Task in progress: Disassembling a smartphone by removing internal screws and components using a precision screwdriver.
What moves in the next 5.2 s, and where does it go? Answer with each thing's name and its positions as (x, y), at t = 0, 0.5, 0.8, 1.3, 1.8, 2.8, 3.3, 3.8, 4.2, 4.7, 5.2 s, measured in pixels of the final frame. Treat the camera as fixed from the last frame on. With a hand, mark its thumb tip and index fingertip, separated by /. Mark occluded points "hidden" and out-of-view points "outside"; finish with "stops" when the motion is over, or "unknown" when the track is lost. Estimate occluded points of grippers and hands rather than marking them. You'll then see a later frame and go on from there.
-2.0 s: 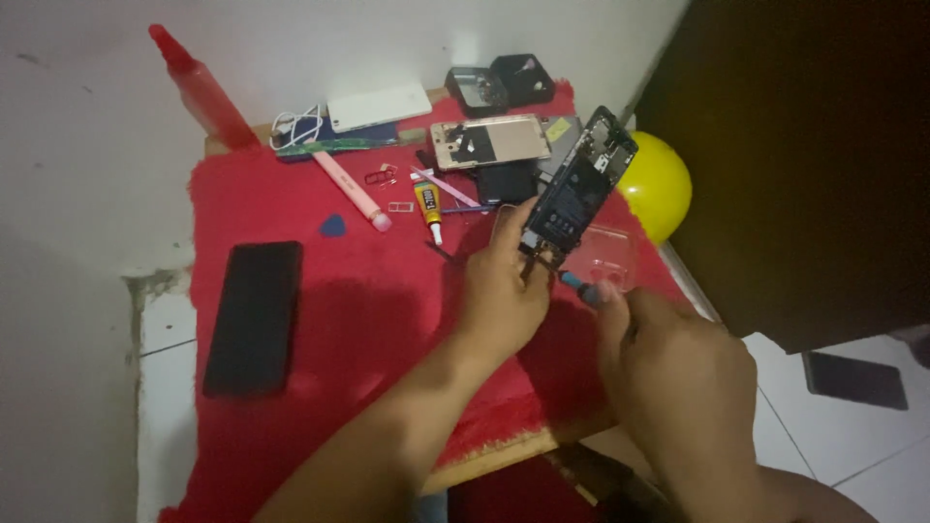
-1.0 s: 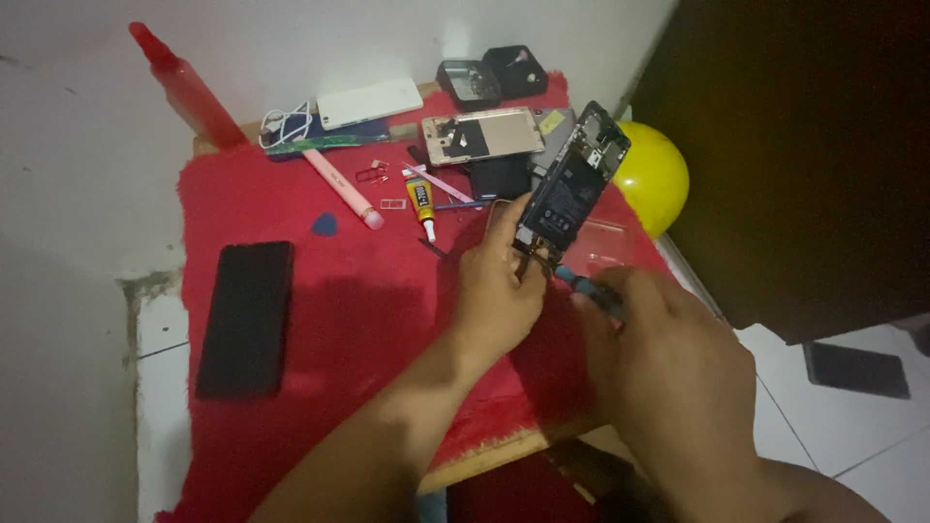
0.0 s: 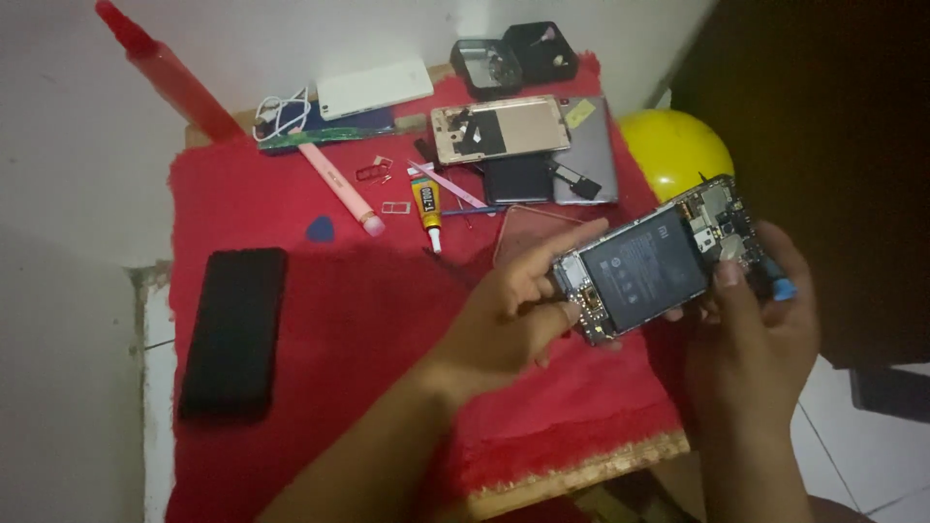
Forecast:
opened smartphone with exposed battery: (654, 263) (656, 264) (655, 265) (643, 280) (475, 168) (558, 237) (566, 245) (566, 250) (577, 244) (578, 241) (589, 244)
blue and black precision screwdriver: (770, 270) (774, 274) (774, 275) (743, 248) (595, 269) hidden hidden hidden hidden hidden hidden
left hand: (579, 308)/(605, 226) (590, 313)/(607, 228) (582, 313)/(603, 233) (589, 303)/(595, 250) (479, 216)/(454, 172) (527, 256)/(508, 202) (541, 268)/(524, 209) (547, 270)/(534, 208) (578, 284)/(556, 206) (574, 283)/(555, 203) (579, 287)/(565, 205)
right hand: (721, 266)/(766, 230) (719, 272)/(769, 232) (715, 273)/(764, 235) (748, 283)/(753, 231) (593, 329)/(580, 292) (584, 342)/(626, 313) (587, 339)/(609, 324) (579, 336)/(596, 326) (586, 326)/(592, 319) (581, 328)/(585, 314) (588, 328)/(590, 325)

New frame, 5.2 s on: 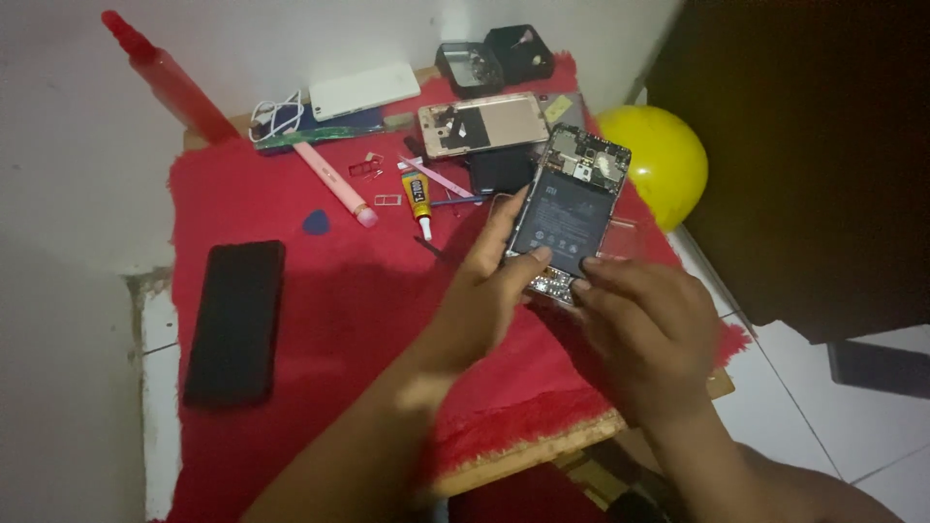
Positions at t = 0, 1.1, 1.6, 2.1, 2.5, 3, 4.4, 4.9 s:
left hand: (558, 253)/(545, 184) (538, 256)/(538, 184) (560, 270)/(539, 186) (553, 271)/(535, 185) (554, 270)/(534, 184) (550, 269)/(541, 180) (539, 278)/(541, 182) (542, 278)/(552, 208)
right hand: (569, 294)/(571, 291) (544, 303)/(577, 274) (552, 300)/(580, 279) (561, 298)/(578, 285) (547, 307)/(578, 283) (551, 301)/(568, 286) (533, 312)/(570, 287) (545, 306)/(567, 287)

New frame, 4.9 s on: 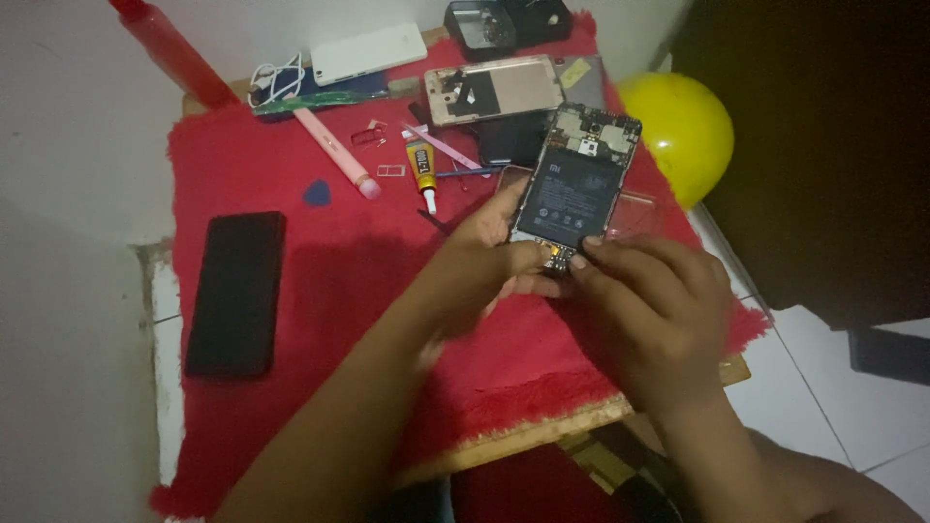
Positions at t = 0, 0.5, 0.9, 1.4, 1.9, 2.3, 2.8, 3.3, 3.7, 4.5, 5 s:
opened smartphone with exposed battery: (577, 190) (505, 174) (511, 191) (520, 195) (527, 199) (523, 199) (532, 201) (532, 205) (535, 208) (546, 213) (537, 200)
left hand: (550, 256)/(563, 181) (536, 212)/(520, 153) (544, 209)/(540, 157) (549, 211)/(555, 180) (557, 219)/(559, 185) (556, 219)/(571, 218) (562, 225)/(570, 201) (566, 231)/(564, 195) (574, 239)/(585, 205) (580, 246)/(583, 245) (562, 231)/(570, 209)
right hand: (553, 286)/(576, 266) (615, 264)/(623, 232) (592, 247)/(600, 228) (601, 244)/(606, 224) (603, 246)/(613, 225) (598, 249)/(606, 224) (607, 247)/(639, 203) (613, 249)/(620, 231) (607, 255)/(608, 241) (611, 256)/(615, 253) (594, 269)/(612, 213)

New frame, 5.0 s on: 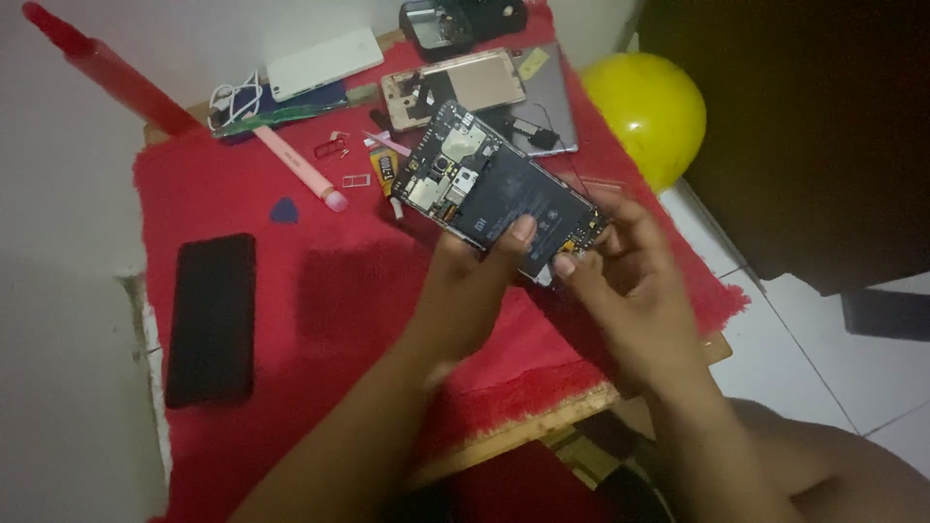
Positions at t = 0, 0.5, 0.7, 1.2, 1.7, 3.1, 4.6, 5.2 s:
opened smartphone with exposed battery: (500, 195) (508, 199) (510, 198) (506, 198) (507, 196) (543, 175) (536, 176) (519, 177)
left hand: (526, 225)/(536, 200) (539, 230)/(550, 210) (540, 232)/(543, 199) (536, 231)/(547, 211) (535, 229)/(545, 206) (562, 260)/(529, 173) (557, 269)/(533, 172) (556, 263)/(515, 169)
right hand: (562, 260)/(578, 201) (577, 253)/(578, 220) (577, 259)/(579, 218) (570, 264)/(575, 213) (574, 260)/(570, 211) (588, 257)/(596, 255) (586, 252)/(594, 243) (600, 257)/(615, 232)

